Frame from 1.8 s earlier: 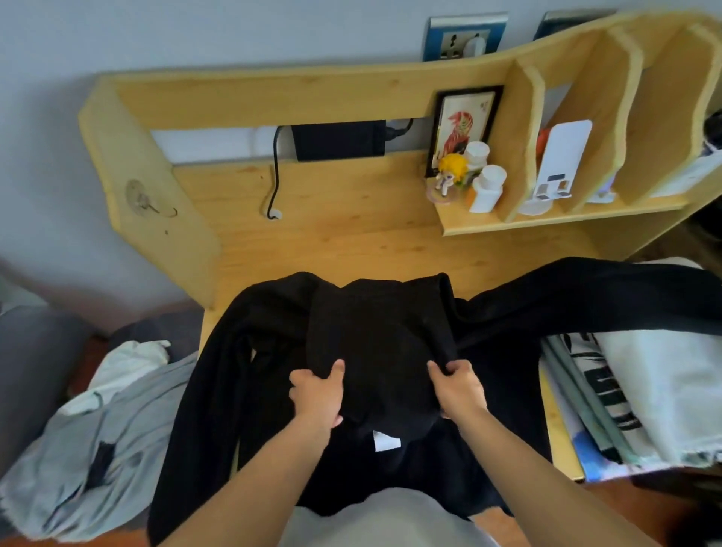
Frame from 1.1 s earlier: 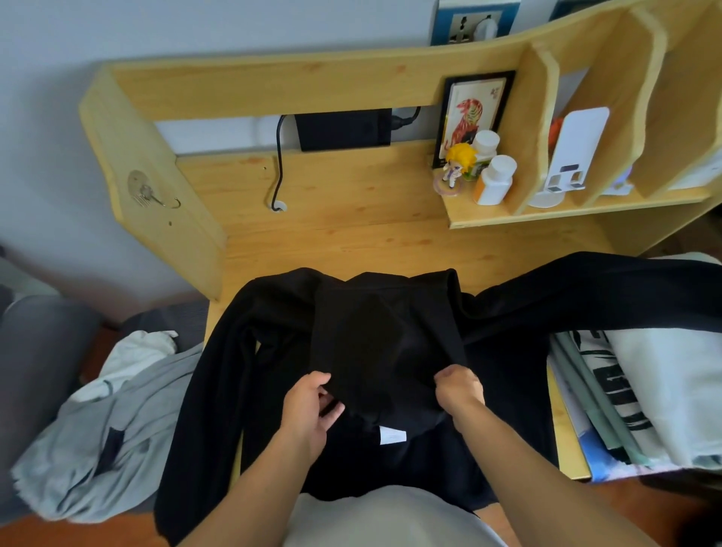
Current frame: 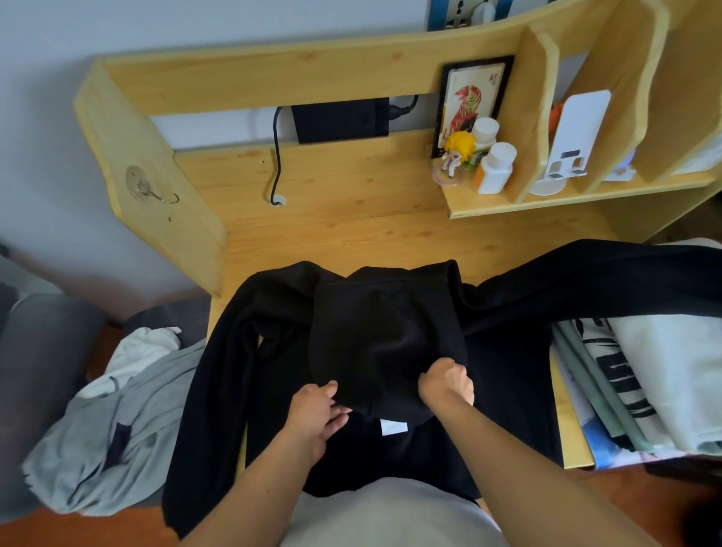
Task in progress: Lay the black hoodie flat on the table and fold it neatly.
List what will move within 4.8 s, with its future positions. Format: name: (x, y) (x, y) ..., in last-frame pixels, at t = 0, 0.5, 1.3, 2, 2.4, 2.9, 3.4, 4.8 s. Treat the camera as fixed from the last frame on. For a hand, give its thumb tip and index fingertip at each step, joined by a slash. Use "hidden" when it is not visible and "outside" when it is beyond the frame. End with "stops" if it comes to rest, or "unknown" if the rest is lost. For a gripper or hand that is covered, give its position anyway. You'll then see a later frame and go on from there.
black hoodie: (389, 392) (384, 386) (388, 375) (393, 358) (397, 358) (393, 367) (391, 402) (379, 361)
left hand: (335, 386)/(335, 388) (319, 342)/(318, 342) (348, 243)/(351, 231) (335, 196)/(328, 136) (350, 223)/(328, 198) (311, 287)/(315, 250) (330, 340)/(324, 353) (322, 253)/(328, 257)
right hand: (426, 378)/(444, 372) (478, 335)/(477, 341) (449, 154)/(445, 167) (462, 172)/(463, 170) (483, 184)/(476, 169) (490, 306)/(477, 282) (445, 335)/(459, 338) (438, 254)/(452, 249)

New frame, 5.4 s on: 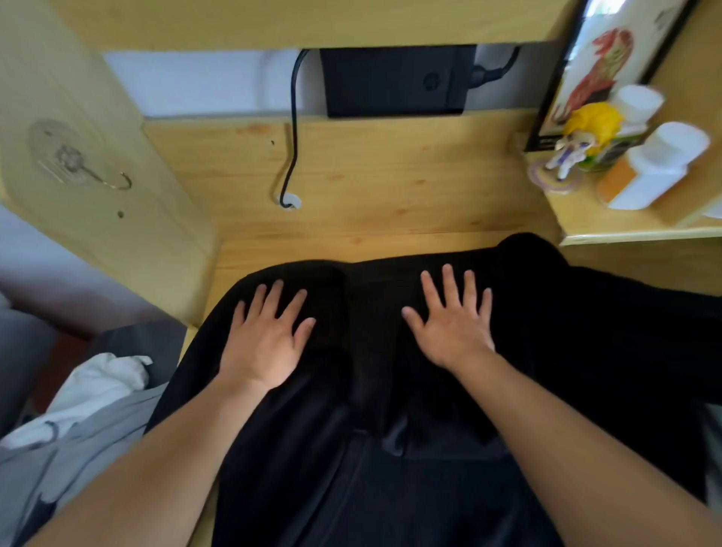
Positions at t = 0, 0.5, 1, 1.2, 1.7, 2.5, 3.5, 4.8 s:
black hoodie: (406, 429) (418, 433) (433, 456) (442, 472) (485, 527) (430, 472) (433, 428) (406, 453)
left hand: (305, 317)/(296, 290) (317, 422)/(327, 378) outside outside outside (326, 405)/(325, 384) (328, 268)/(317, 271) (353, 320)/(331, 282)
right hand: (408, 306)/(430, 271) (415, 300)/(433, 270) outside outside outside (457, 539)/(445, 431) (500, 278)/(498, 285) (483, 298)/(492, 291)

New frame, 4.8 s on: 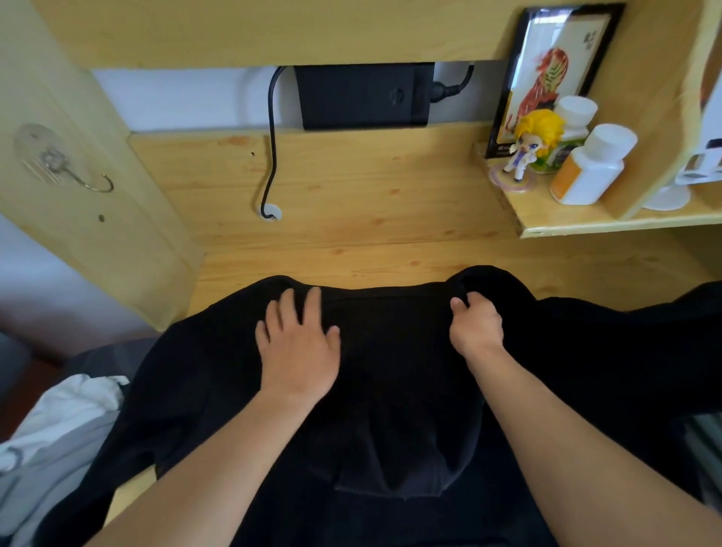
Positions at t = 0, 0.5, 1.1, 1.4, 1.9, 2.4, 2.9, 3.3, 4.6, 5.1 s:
left hand: (333, 322)/(312, 285) (386, 363)/(372, 319) (319, 344)/(326, 347) (320, 347)/(326, 332) (314, 341)/(324, 347) (300, 319)/(300, 313) (319, 356)/(307, 346) (284, 323)/(288, 316) (306, 351)/(275, 346) (347, 416)/(327, 449)
right hand: (461, 299)/(470, 293) (409, 317)/(429, 282) (475, 352)/(480, 354) (468, 354)/(465, 340) (464, 326)/(449, 335) (464, 304)/(470, 310) (444, 349)/(464, 348) (506, 320)/(516, 319) (508, 329)/(526, 325) (479, 411)/(508, 358)

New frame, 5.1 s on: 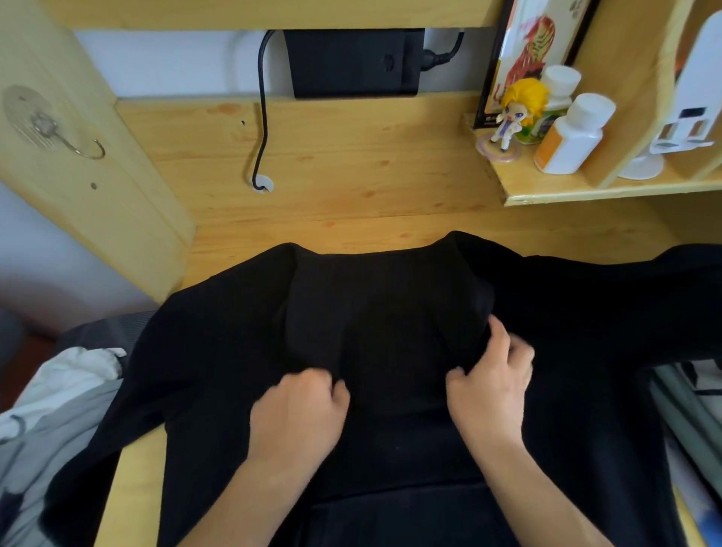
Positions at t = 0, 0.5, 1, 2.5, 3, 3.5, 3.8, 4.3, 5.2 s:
black hoodie: (389, 412) (389, 415) (383, 412) (539, 468) (389, 416) (382, 417) (388, 416) (387, 420) (422, 388)
left hand: (341, 374)/(323, 404) (389, 363)/(381, 315) (448, 479)/(440, 412) (428, 291)/(437, 285) (286, 406)/(277, 405) (287, 475)/(281, 459) (308, 469)/(278, 442) (323, 465)/(302, 430) (57, 463)/(84, 460)
right hand: (463, 369)/(490, 320) (405, 329)/(426, 292) outside outside (504, 476)/(501, 433) (582, 366)/(572, 356) (517, 345)/(531, 305) (482, 305)/(491, 277) (327, 453)/(335, 397)

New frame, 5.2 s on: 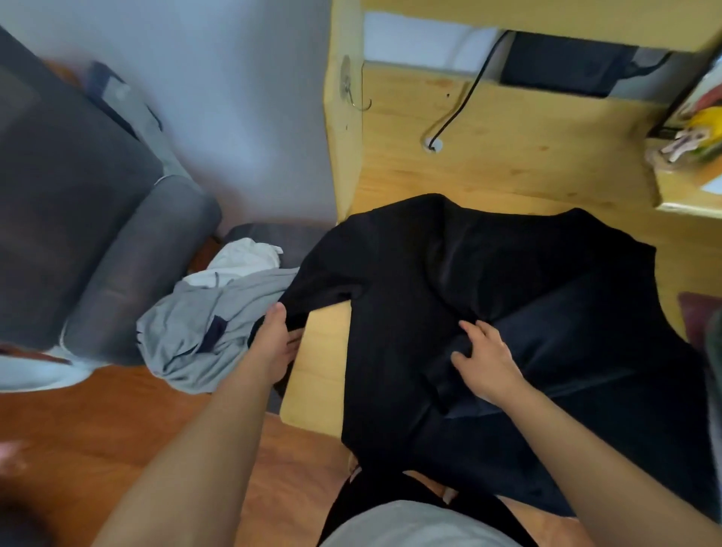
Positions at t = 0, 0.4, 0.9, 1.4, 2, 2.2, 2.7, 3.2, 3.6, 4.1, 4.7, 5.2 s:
black hoodie: (502, 344) (501, 345) (510, 347) (520, 348) (515, 353) (511, 352) (497, 335) (488, 338) (491, 353) (482, 368) (475, 365) (492, 372)
left hand: (282, 304)/(283, 310) (298, 271)/(295, 247) (413, 338)/(410, 314) (380, 316)/(390, 303) (439, 302)/(445, 272) (448, 286)/(443, 256) (463, 318)/(458, 283) (344, 446)/(321, 439) (327, 445)/(322, 428) (348, 457)/(333, 445) (292, 400)/(291, 380) (426, 369)/(408, 336)
right hand: (454, 350)/(462, 318) (471, 343)/(469, 323) (701, 385)/(640, 380) (663, 325)/(657, 322) (581, 412)/(593, 387) (547, 384)/(557, 351) (537, 355)/(552, 329) (637, 501)/(655, 520) (644, 514)/(639, 525) (586, 468)/(594, 485) (538, 324)/(554, 299) (570, 444)/(613, 426)

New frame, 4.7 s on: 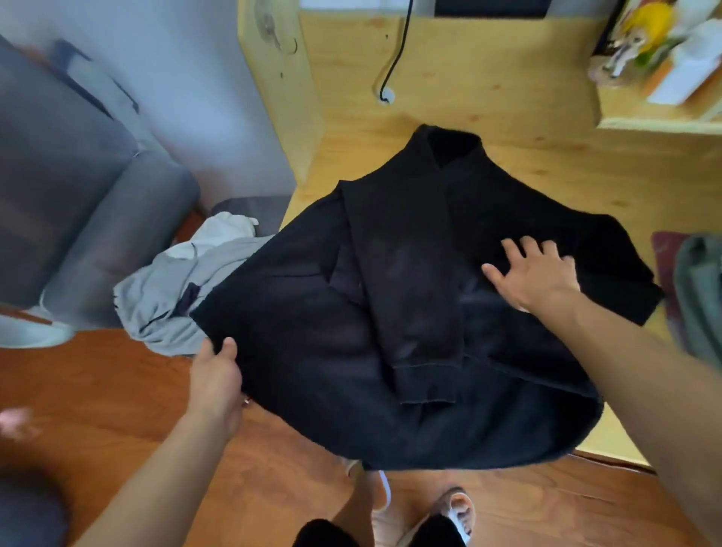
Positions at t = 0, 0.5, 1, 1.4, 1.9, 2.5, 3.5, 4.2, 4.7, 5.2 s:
black hoodie: (417, 305) (439, 313) (431, 299) (431, 263) (441, 274) (458, 325) (456, 294) (461, 303) (469, 288) (465, 282)
left hand: (230, 337)/(232, 321) (371, 312)/(360, 284) (367, 254)/(361, 227) (361, 296)/(361, 264) (297, 362)/(289, 373) (284, 421)/(286, 411) (424, 293)/(416, 265) (450, 240)/(441, 223) (466, 197)/(459, 189) (504, 297)/(492, 263)
right hand: (487, 262)/(510, 240) (514, 380)/(566, 363) (480, 287)/(507, 258) (497, 292)/(512, 270) (500, 442)/(521, 374) (583, 509)/(544, 444) (551, 295)/(578, 273) (558, 276)/(575, 270) (577, 258)/(587, 261) (574, 263)/(589, 228)

